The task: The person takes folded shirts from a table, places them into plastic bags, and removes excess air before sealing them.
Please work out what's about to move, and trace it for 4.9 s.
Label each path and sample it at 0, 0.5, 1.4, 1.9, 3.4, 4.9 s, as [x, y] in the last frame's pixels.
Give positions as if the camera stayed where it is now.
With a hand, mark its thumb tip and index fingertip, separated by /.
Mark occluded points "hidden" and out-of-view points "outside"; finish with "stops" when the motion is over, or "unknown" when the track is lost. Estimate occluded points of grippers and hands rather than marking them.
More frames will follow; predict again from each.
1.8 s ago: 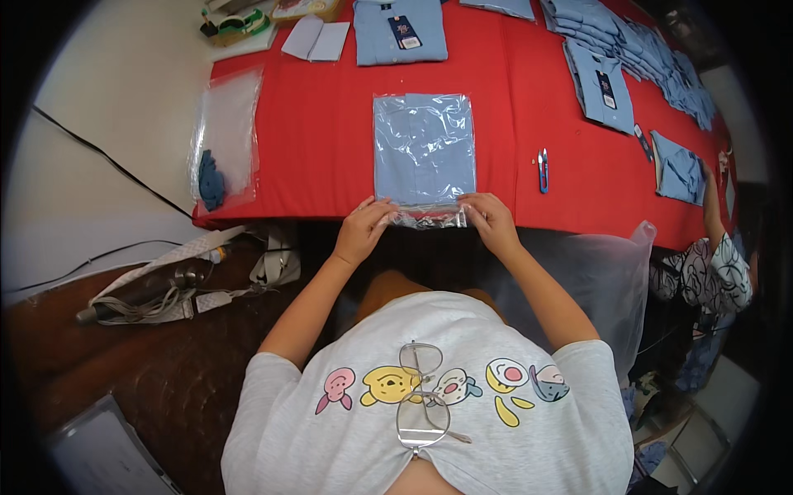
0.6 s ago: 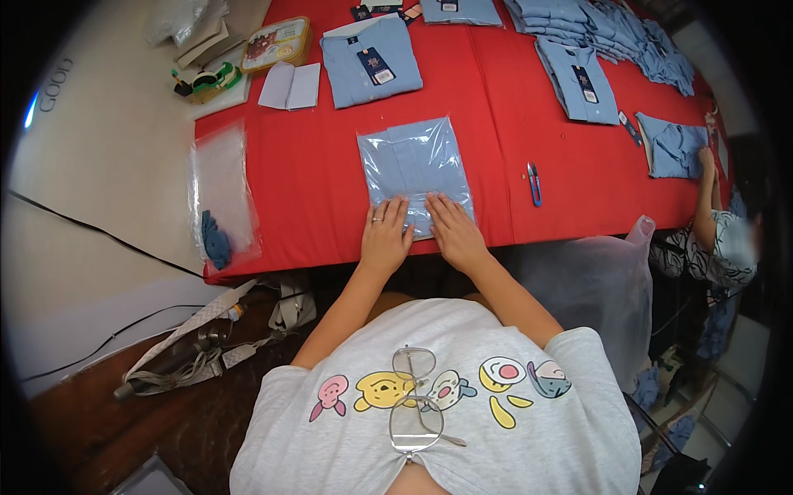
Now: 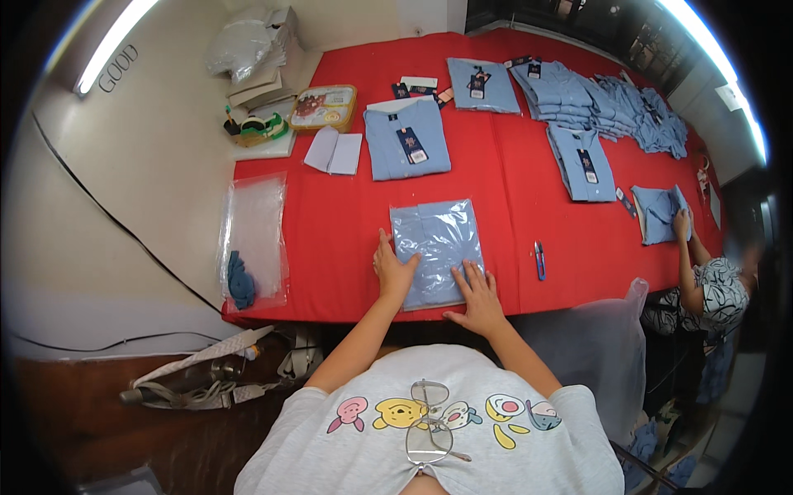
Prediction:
folded blue shirt in sealed clear bag: [437, 252] [443, 254] [494, 72] [492, 100] stops
folded blue shirt with navy tag: [408, 139] [408, 139] [408, 139] [408, 139] [405, 139] [416, 269]
clear plastic bag: [254, 241] [254, 241] [254, 241] [254, 234] [431, 205] [459, 325]
left hand: [417, 255]/[380, 229] [437, 236]/[431, 195] [490, 114]/[492, 105] [300, 230]/[282, 221] [382, 176]/[373, 168] [391, 221]/[388, 218]
right hand: [447, 316]/[455, 268] [455, 317]/[462, 271] [491, 264]/[499, 232] [506, 249]/[509, 230] [448, 161]/[450, 173] [462, 272]/[467, 281]

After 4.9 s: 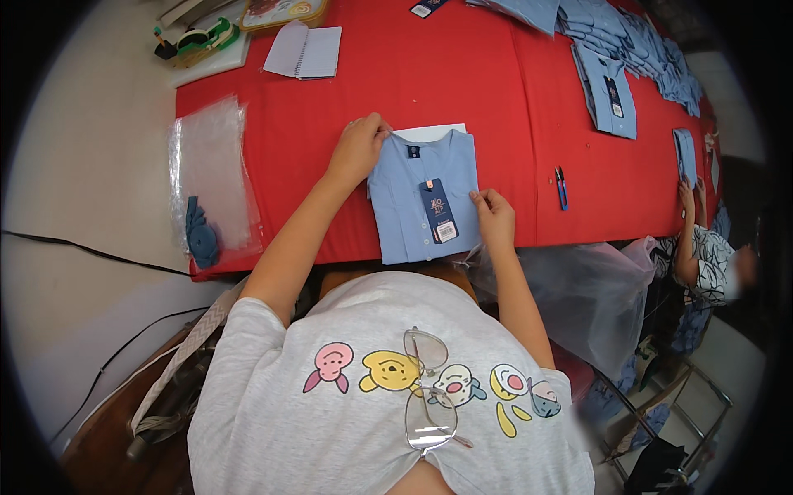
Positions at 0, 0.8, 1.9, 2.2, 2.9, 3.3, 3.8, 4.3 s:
clear plastic bag: [472, 260] [497, 193] [513, 194] [512, 198] [509, 219] [507, 218] [511, 214] [486, 274]
left hand: [387, 132]/[382, 128] [394, 142]/[387, 141] [439, 150]/[449, 145] [442, 154]/[447, 145] [379, 151]/[380, 142] [381, 135]/[375, 137] [391, 124]/[379, 124] [373, 203]/[367, 198]
right hand: [472, 194]/[475, 204] [465, 156]/[461, 143] [467, 147]/[469, 144] [469, 145]/[469, 142] [442, 177]/[449, 151] [444, 178]/[453, 150] [448, 175]/[453, 149] [475, 204]/[479, 200]

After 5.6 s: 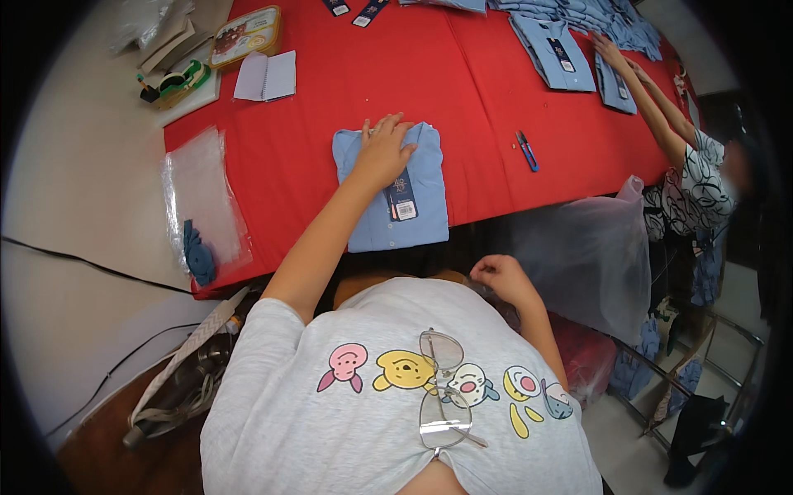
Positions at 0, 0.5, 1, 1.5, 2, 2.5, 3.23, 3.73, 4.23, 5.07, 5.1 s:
clear plastic bag: [492, 297] [489, 263] [491, 263] [501, 262] [490, 266] [499, 251] [498, 247] [524, 240] [537, 249] [493, 275] [495, 278]
left hand: [415, 147]/[410, 124] [459, 240]/[461, 238] [484, 250]/[486, 242] [495, 247]/[495, 240] [492, 266]/[493, 255] [480, 245]/[487, 239] [470, 248]/[476, 252] [544, 290]/[544, 268] [539, 286]/[541, 272] [472, 292]/[459, 295] [468, 293]/[455, 296]
right hand: [478, 279]/[475, 272] [511, 233]/[510, 225] [527, 250]/[532, 247] [530, 254]/[536, 233] [511, 236]/[500, 234] [542, 228]/[525, 214] [546, 213]/[540, 217] [579, 239]/[576, 228] [593, 265]/[598, 253] [550, 278]/[551, 256] [543, 276]/[540, 255]

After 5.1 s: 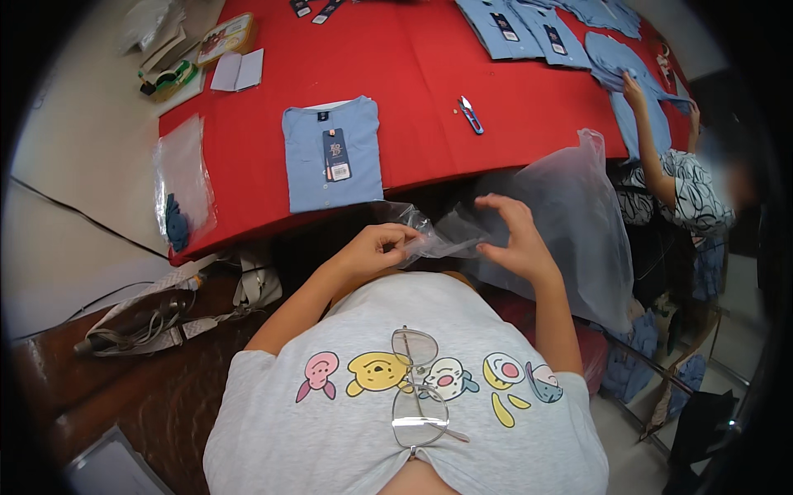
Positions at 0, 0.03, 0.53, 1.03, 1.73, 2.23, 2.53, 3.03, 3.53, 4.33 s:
folded blue shirt with navy tag: [332, 153] [332, 153] [332, 153] [332, 153] [332, 153] [332, 153] [337, 153] [347, 176] [346, 170] [343, 171]
clear plastic bag: [430, 235] [429, 236] [361, 259] [370, 249] [342, 209] [344, 196] [349, 202] [368, 206] [361, 223] [367, 253]
left hand: [406, 252]/[392, 255] [403, 253]/[388, 255] [359, 271]/[354, 243] [349, 269]/[344, 272] [297, 215]/[298, 213] [298, 170]/[296, 169] [315, 146]/[308, 133] [359, 137]/[360, 122] [340, 223]/[335, 205] [347, 276]/[342, 271]
right hand: [490, 235]/[487, 209] [484, 235]/[477, 211] [372, 255]/[366, 250] [400, 255]/[401, 250] [380, 182]/[382, 179] [390, 169]/[395, 168] [385, 169]/[391, 166] [385, 160]/[390, 160] [396, 203]/[399, 200] [400, 252]/[402, 247]

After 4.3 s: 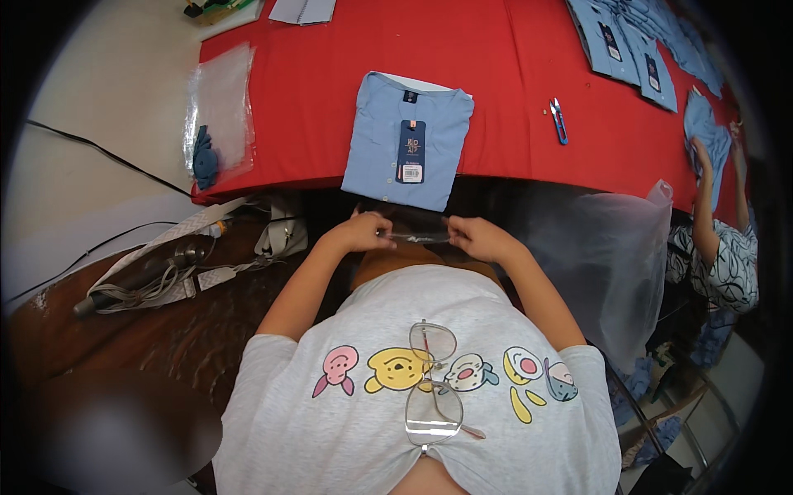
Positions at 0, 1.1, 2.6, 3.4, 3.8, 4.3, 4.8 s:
clear plastic bag: [414, 231] [383, 193] [413, 203] [413, 180] [407, 177] [413, 212] [413, 198]
left hand: [386, 249]/[382, 243] [342, 154]/[342, 150] [415, 180]/[428, 145] [410, 149]/[415, 124] [393, 138]/[394, 117] [434, 167]/[441, 134] [419, 162]/[428, 123]
right hand: [451, 240]/[454, 236] [440, 192]/[449, 191] [442, 209]/[452, 205] [459, 172]/[464, 170] [454, 160]/[452, 165] [459, 208]/[457, 209] [467, 187]/[465, 187]

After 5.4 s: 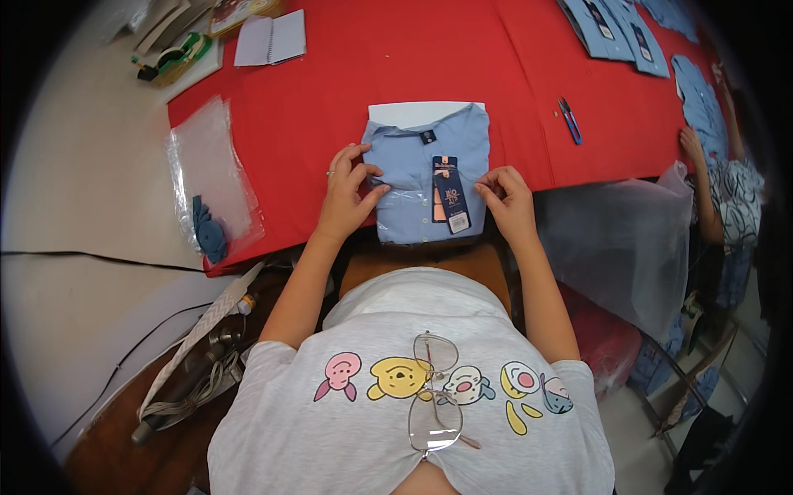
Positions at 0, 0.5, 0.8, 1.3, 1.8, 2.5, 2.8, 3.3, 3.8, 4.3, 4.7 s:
folded blue shirt with navy tag: [428, 173] [431, 171] [429, 171] [428, 171] [427, 173] [429, 169] [430, 171] [427, 165] outside [416, 121] [422, 132]
clear plastic bag: [428, 220] [430, 213] [430, 213] [431, 214] [429, 216] [430, 194] [431, 186] [427, 165] outside [420, 141] [424, 147]
left hand: [386, 190]/[377, 168] [394, 116]/[390, 99] [401, 164]/[401, 152] [421, 156]/[416, 148] [402, 191]/[392, 182] [397, 140]/[391, 132] [393, 119]/[384, 117] [380, 82]/[373, 82] unknown
right hand: [479, 186]/[484, 184] [475, 170]/[483, 169] [475, 170]/[483, 172] [474, 174]/[481, 173] [481, 174]/[484, 171] [480, 139]/[484, 133] [474, 117]/[477, 115] [482, 86]/[486, 82] unknown

